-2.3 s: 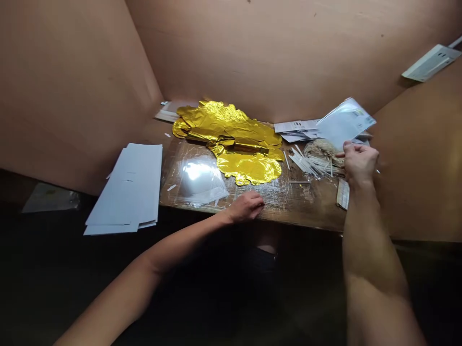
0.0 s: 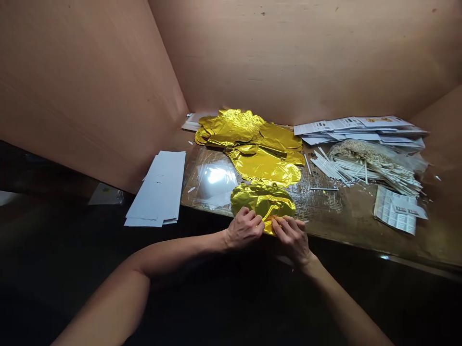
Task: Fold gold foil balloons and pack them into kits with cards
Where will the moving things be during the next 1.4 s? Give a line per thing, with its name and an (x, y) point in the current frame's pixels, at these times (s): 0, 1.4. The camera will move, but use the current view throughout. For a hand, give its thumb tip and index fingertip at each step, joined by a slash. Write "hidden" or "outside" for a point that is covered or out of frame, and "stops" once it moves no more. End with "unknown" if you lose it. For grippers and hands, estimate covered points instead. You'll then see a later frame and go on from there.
gold foil balloon: (263, 205) (263, 217)
left hand: (260, 223)/(257, 226) (259, 215)/(258, 213)
right hand: (277, 226)/(269, 223) (263, 217)/(265, 215)

